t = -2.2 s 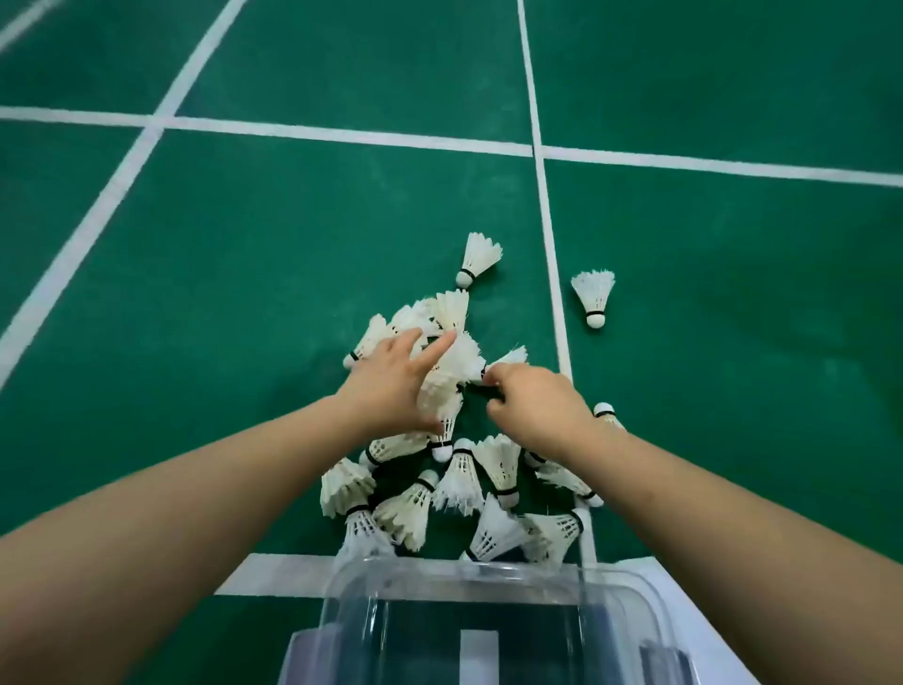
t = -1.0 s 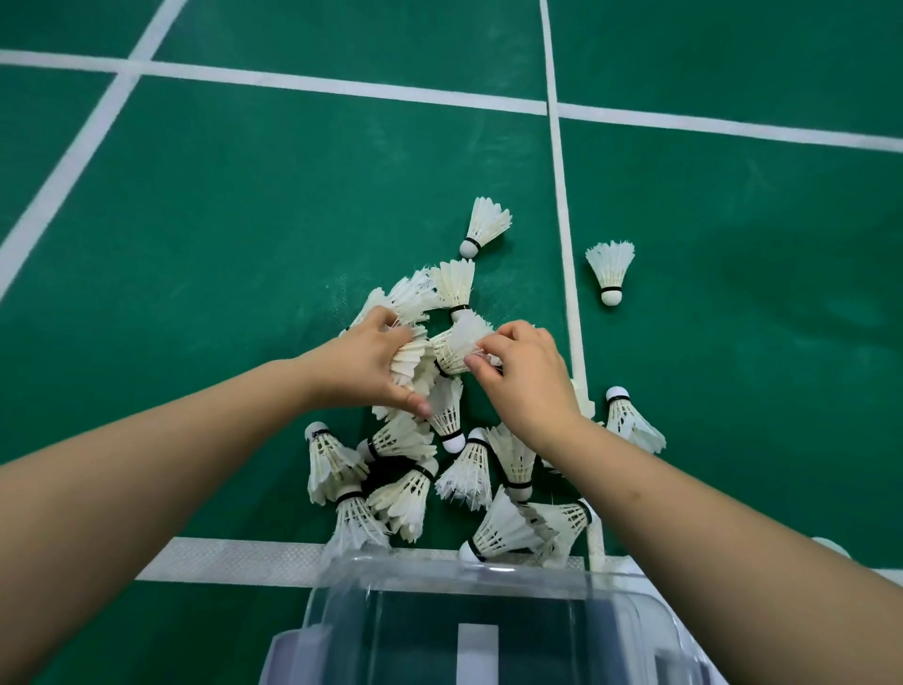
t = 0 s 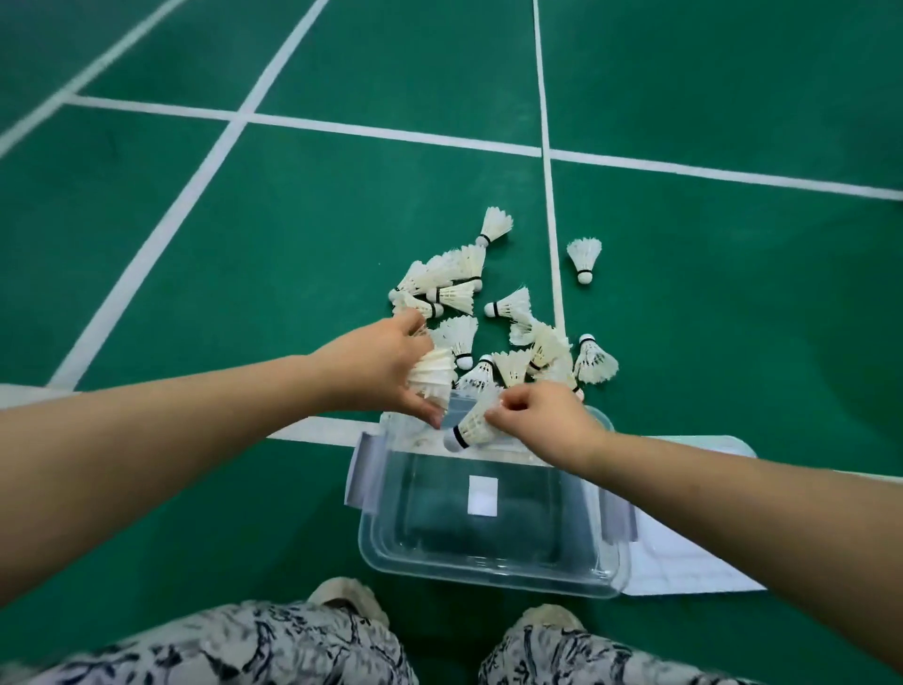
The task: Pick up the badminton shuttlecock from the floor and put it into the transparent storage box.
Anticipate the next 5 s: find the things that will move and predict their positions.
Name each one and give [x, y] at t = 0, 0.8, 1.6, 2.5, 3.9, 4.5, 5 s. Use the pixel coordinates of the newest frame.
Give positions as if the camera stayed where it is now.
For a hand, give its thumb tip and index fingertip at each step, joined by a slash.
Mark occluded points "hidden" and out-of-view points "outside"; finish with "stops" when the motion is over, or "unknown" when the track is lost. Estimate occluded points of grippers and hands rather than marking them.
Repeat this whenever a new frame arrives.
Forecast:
white feather shuttlecock: [473, 424] [448, 453] [433, 457] stops
cream feather shuttlecock: [432, 376] [433, 402] [458, 409] [489, 454] [462, 463] stops
white feather shuttlecock: hidden [434, 374] [450, 387] [454, 403] [465, 425] [494, 450] [501, 455]
left hand: [442, 426]/[417, 368] [431, 451]/[413, 394] [463, 444]/[431, 384] [430, 405]/[433, 389] [420, 434]/[458, 389] [500, 465]/[518, 395] [469, 471]/[496, 398]
right hand: [491, 410]/[519, 432] [444, 464]/[454, 472] [464, 401]/[476, 427] [499, 453]/[512, 484] [471, 456]/[476, 467] [486, 464]/[517, 480] [512, 445]/[522, 456]

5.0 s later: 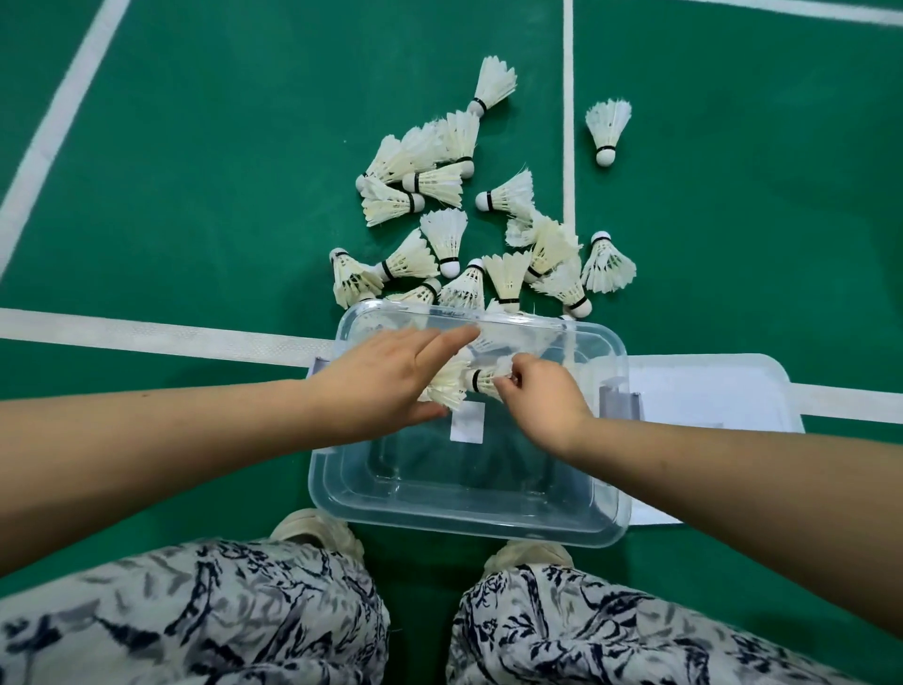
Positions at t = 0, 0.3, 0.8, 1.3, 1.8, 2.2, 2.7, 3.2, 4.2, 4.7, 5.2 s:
white feather shuttlecock: [490, 380] [470, 384] stops
cream feather shuttlecock: [408, 258] [408, 258] [408, 258] [408, 258] [404, 258] [397, 221] [499, 193] [544, 379] [503, 392] hidden hidden
cream feather shuttlecock: [353, 277] [353, 277] [353, 277] [353, 277] [353, 289] [355, 252] [429, 240] [439, 333] [464, 372] [534, 366] [570, 363]
left hand: [445, 406]/[479, 318] [438, 397]/[466, 315] [460, 376]/[472, 320] [374, 255]/[379, 192] [334, 291]/[384, 258] [354, 272]/[372, 222] [425, 284]/[437, 198] [436, 361]/[447, 292] [459, 398]/[466, 342] [533, 403]/[531, 338] [536, 418]/[543, 321]
right hand: [502, 372]/[512, 386] [470, 378]/[478, 391] [476, 353]/[497, 380] [456, 256]/[450, 275] [416, 256]/[429, 263] [405, 221]/[417, 243] [522, 193]/[531, 231] [559, 374]/[581, 404] [515, 368]/[523, 362] [526, 379]/[549, 408] [551, 381]/[554, 367]

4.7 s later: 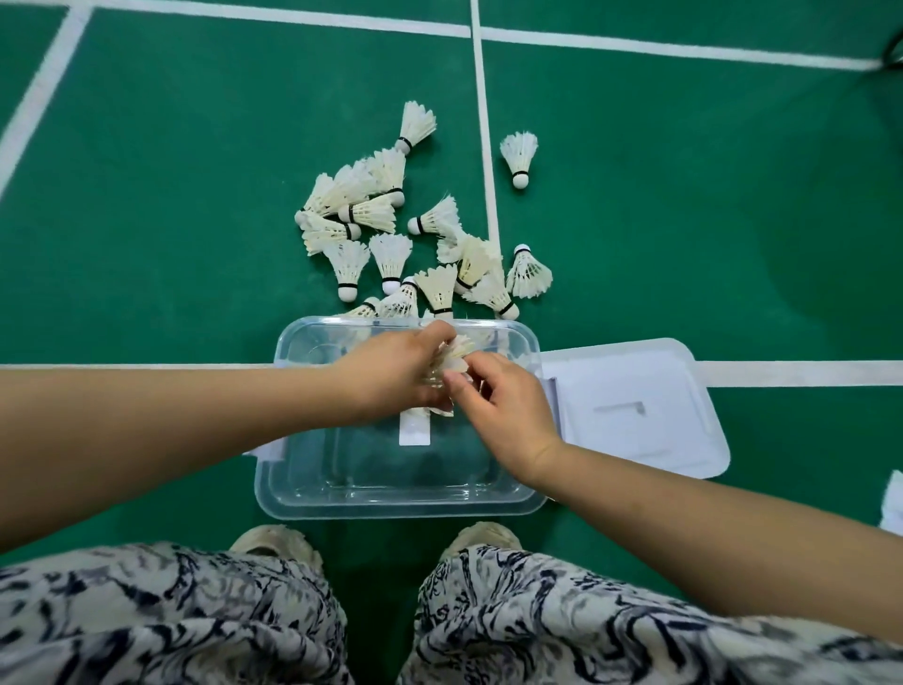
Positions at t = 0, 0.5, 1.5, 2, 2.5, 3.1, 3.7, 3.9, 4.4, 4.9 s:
cream feather shuttlecock: [451, 359] [489, 355] [454, 386] [462, 392] stops
cream feather shuttlecock: [437, 290] [437, 290] [437, 290] [437, 290] [437, 290] [442, 300] [418, 265] [412, 262] [367, 265] [358, 345]
cream feather shuttlecock: [477, 261] [477, 261] [477, 261] [477, 261] [477, 261] [455, 285] [454, 252] [455, 250] [437, 251] [396, 335]
white feather shuttlecock: [492, 294] [492, 294] [492, 294] hidden hidden hidden [463, 277] [468, 281] [450, 301] [419, 351]
left hand: [456, 392]/[450, 337] [463, 408]/[464, 322] [411, 439]/[416, 378] [434, 274]/[426, 227] [426, 279]/[408, 215] [449, 311]/[441, 284] [422, 282]/[417, 269] [404, 272]/[399, 274] [359, 293]/[344, 267] [364, 364]/[362, 314]
right hand: [444, 369]/[464, 391] [473, 372]/[477, 362] [471, 395]/[471, 391] [461, 286]/[461, 272] [458, 286]/[468, 232] [452, 295]/[449, 279] [440, 263]/[446, 243] [445, 256]/[449, 237] [426, 263]/[434, 243] [394, 362]/[368, 320]

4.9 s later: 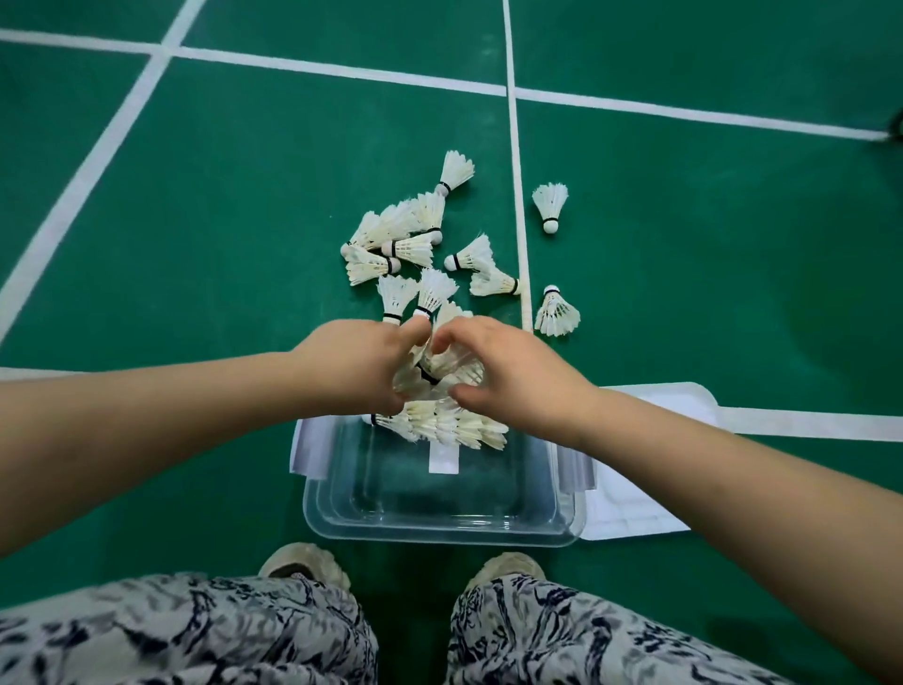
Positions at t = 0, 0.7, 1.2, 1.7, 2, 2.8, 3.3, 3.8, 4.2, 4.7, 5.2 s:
cream feather shuttlecock: [411, 370] [404, 377] [399, 388] [388, 387] [388, 387] [375, 380] [383, 393] [415, 424] [402, 421] [399, 409] [395, 416]
cream feather shuttlecock: [446, 363] [442, 375] [420, 389] [411, 382] [414, 381] [402, 375] [411, 389] [434, 420] [456, 429] [426, 468] [414, 485]
white feather shuttlecock: [470, 379] [473, 424] [491, 473] [483, 473] [481, 479] [387, 484] [383, 493] stops
left hand: [413, 388]/[414, 341] [395, 397]/[420, 342] [422, 416]/[447, 333] [405, 414]/[422, 338] [404, 414]/[422, 338] [395, 412]/[412, 333] [403, 418]/[421, 340] [431, 445]/[454, 375] [410, 441]/[422, 367] [409, 426]/[420, 354] [402, 436]/[418, 363]
right hand: [445, 388]/[424, 347] [472, 401]/[414, 341] [431, 423]/[402, 364] [509, 476]/[500, 474] [498, 480]/[497, 480] [395, 496]/[390, 499] [390, 486]/[380, 479] [431, 425]/[449, 433] [476, 428]/[483, 441] [444, 463]/[444, 479] [426, 497]/[432, 497]

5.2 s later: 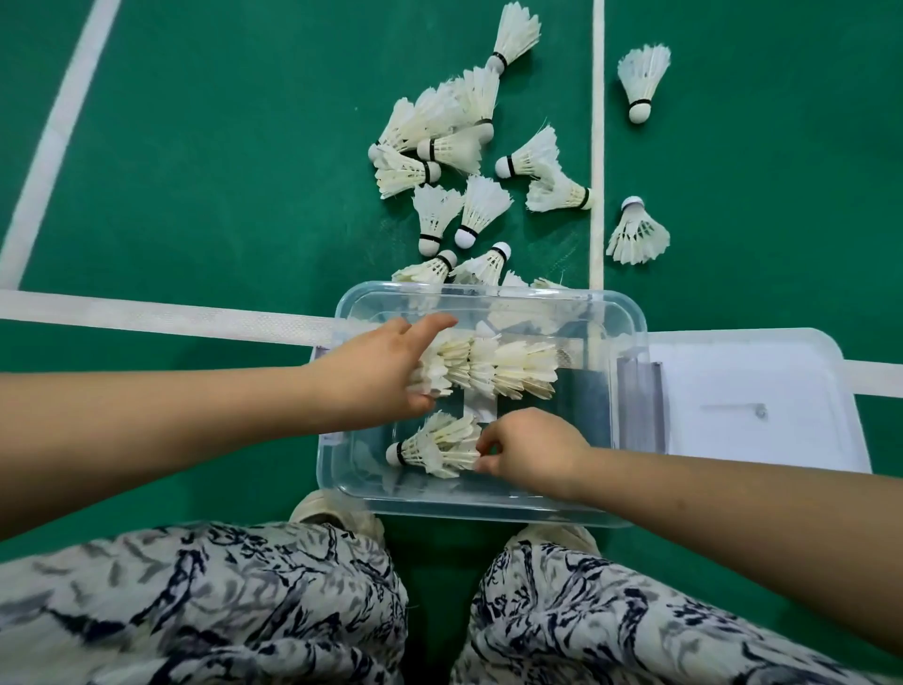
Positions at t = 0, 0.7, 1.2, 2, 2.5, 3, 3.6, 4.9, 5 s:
white feather shuttlecock: [435, 217] [435, 217] [435, 217] [435, 217] [435, 217] [435, 217] [450, 218] [457, 357] [458, 359]
cream feather shuttlecock: [432, 370] [476, 390] [511, 422] [476, 442] stops
white feather shuttlecock: [481, 209] [481, 209] [481, 209] [481, 209] [481, 209] [481, 209] [483, 229] [525, 450] [515, 447]
left hand: [440, 393]/[461, 305] [481, 424]/[505, 318] [452, 421]/[479, 315] [421, 398]/[447, 354] [485, 393]/[487, 387] [446, 212]/[437, 190] [458, 228]/[440, 176] [458, 385]/[472, 312] [458, 387]/[469, 318]
right hand: [467, 458]/[474, 455] [465, 424]/[472, 441] [533, 406]/[543, 425] [490, 455]/[504, 468] [518, 389]/[512, 403] [531, 205]/[522, 214] [493, 221]/[504, 237] [538, 425]/[543, 450] [533, 429]/[532, 454]

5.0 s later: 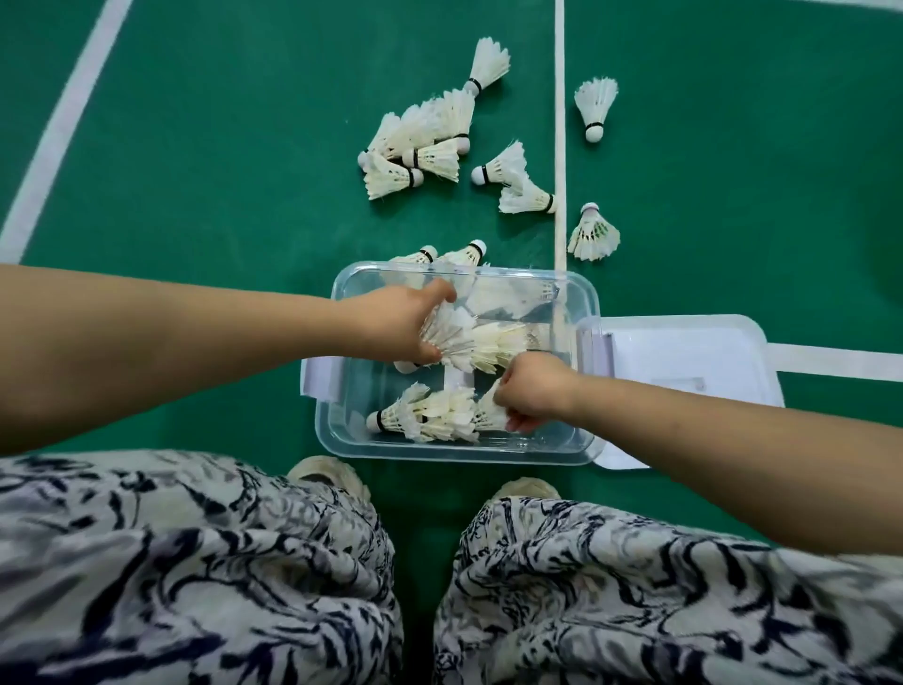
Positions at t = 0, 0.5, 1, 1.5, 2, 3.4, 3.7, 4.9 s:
white feather shuttlecock: [440, 333] [456, 343] [499, 346] [513, 384] [503, 411] [512, 399] stops
cream feather shuttlecock: [415, 260] [415, 260] [415, 260] [415, 260] [415, 260] [423, 262] [406, 246] [430, 365]
white feather shuttlecock: [488, 294] [488, 294] [488, 294] [488, 294] [488, 294] [482, 284] [499, 271] [497, 319]
left hand: [441, 353]/[451, 295] [458, 366]/[474, 306] [494, 371]/[516, 295] [445, 397]/[456, 369] [438, 427]/[454, 398] [433, 277]/[420, 259] [411, 256]/[404, 239] [434, 389]/[442, 348]
right hand: [506, 394]/[505, 414] [499, 399]/[510, 419] [509, 355]/[522, 370] [548, 384]/[546, 395] [533, 419]/[539, 434] [477, 283]/[492, 281] [494, 264]/[510, 256] [505, 315]/[543, 318]

